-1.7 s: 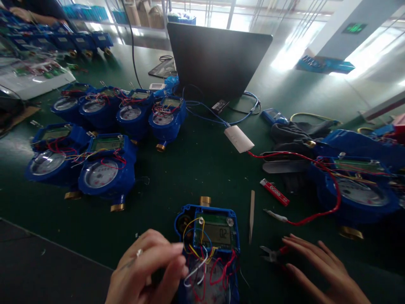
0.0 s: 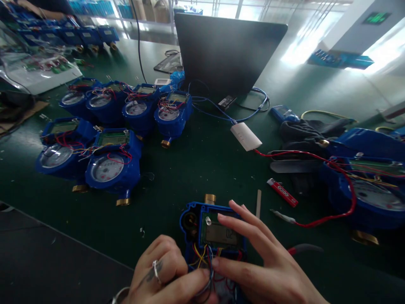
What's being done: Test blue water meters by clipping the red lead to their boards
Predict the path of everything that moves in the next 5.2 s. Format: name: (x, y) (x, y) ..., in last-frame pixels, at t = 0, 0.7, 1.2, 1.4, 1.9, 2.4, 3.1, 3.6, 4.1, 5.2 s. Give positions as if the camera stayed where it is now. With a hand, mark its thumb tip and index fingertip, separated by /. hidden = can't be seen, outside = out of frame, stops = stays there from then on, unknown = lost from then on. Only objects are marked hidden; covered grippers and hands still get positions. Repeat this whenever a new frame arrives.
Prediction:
left hand: (202, 281)/(205, 279) (188, 256)/(194, 257) (190, 251)/(196, 258) (185, 250)/(193, 258) (184, 252)/(191, 264) (184, 233)/(185, 243) (193, 254)/(197, 265) (201, 264)/(202, 268) (200, 263)/(203, 270) unknown
right hand: (232, 264)/(214, 266) (227, 268)/(222, 241) (236, 247)/(225, 211) (232, 248)/(229, 220) (233, 250)/(228, 228) (230, 245)/(223, 220) (229, 244)/(224, 217) (233, 249)/(231, 223) (234, 248)/(231, 223) unknown

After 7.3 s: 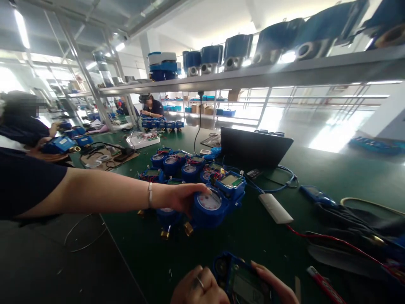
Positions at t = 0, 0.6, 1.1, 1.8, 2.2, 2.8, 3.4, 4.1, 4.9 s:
blue water meter with open display board: hidden hidden (243, 292) (242, 296) (243, 297) (242, 298) (241, 301) outside outside

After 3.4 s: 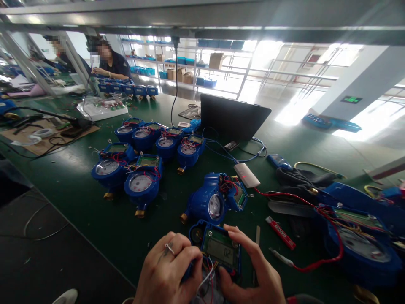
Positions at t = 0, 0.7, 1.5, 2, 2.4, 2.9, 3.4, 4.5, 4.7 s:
blue water meter with open display board: (215, 264) (216, 270) (216, 268) (219, 263) (219, 258) (219, 262) (224, 303) stops
red test lead with grey clip: (301, 269) (301, 269) (301, 269) (301, 269) (301, 269) (301, 269) (301, 269) outside outside
left hand: (193, 251)/(200, 260) (198, 264)/(205, 277) (201, 271)/(209, 281) (202, 271)/(217, 270) (201, 269)/(207, 270) (188, 273)/(206, 278) (185, 258)/(184, 229) (187, 273)/(190, 238) (189, 265)/(196, 236)
right hand: (230, 262)/(229, 235) (230, 264)/(231, 237) (230, 264)/(231, 236) (230, 265)/(232, 238) (230, 270)/(231, 237) (227, 271)/(231, 238) outside/(304, 277) (328, 300)/(312, 276) outside/(317, 287)

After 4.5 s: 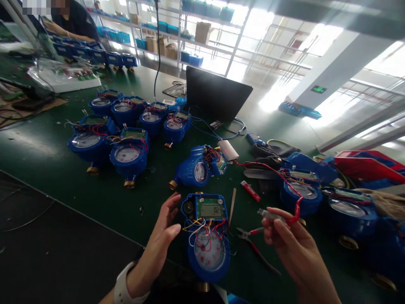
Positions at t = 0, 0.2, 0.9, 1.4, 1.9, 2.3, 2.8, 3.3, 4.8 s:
red test lead with grey clip: (292, 221) (292, 220) (256, 205) (251, 206) (249, 203) (251, 203) (246, 200) (248, 200) (242, 199)
left hand: (177, 221)/(179, 198) (179, 214)/(183, 194) (205, 218)/(201, 193) (205, 221)/(204, 196) stops
right hand: (275, 219)/(268, 210) (277, 223)/(269, 211) (239, 214)/(235, 208) (234, 217)/(230, 213) (233, 217)/(229, 214) (233, 218)/(231, 213) (232, 215)/(229, 213) (233, 215)/(230, 211) (229, 214)/(228, 217)

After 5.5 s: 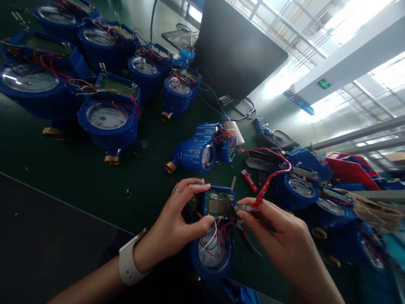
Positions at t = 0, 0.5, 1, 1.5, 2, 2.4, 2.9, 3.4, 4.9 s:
red test lead with grey clip: (260, 197) (272, 199) (266, 199) (266, 202) (259, 197) (258, 196) (256, 192) (266, 196) (263, 197)
right hand: (240, 212)/(236, 211) (247, 211)/(242, 204) (244, 214)/(238, 206) (243, 215)/(238, 209) (240, 214)/(237, 212) (239, 210)/(235, 212) (239, 209)/(236, 215) (246, 210)/(237, 207) (240, 212)/(236, 208)

